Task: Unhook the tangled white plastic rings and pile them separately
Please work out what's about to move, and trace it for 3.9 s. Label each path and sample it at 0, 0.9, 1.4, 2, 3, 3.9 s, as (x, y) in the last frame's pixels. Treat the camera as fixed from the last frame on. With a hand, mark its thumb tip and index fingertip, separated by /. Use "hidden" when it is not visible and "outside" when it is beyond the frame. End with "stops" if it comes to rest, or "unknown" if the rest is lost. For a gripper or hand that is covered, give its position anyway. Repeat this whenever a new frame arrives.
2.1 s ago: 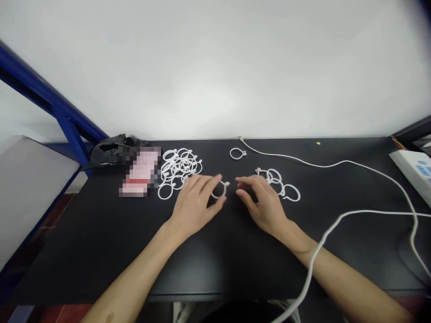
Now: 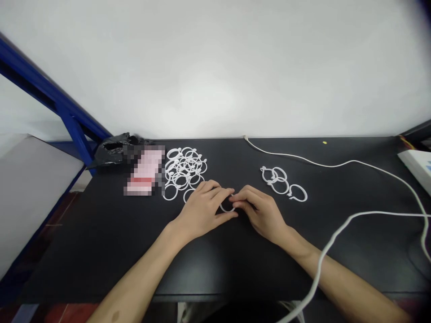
white plastic ring: (268, 175) (268, 175) (257, 175) (231, 192) (232, 197) (232, 212)
pair of white plastic rings: (279, 180) (271, 177) (267, 175) (237, 184) (250, 181) (250, 181)
left hand: (236, 212)/(234, 194) (202, 176)/(195, 164) (203, 177)/(196, 162) (227, 196)/(231, 185) (229, 199)/(228, 195) (230, 200)/(228, 203)
right hand: (237, 201)/(232, 204) (258, 177)/(265, 168) (258, 179)/(259, 179) (238, 198)/(235, 196) (238, 202)/(232, 197) (233, 211)/(231, 201)

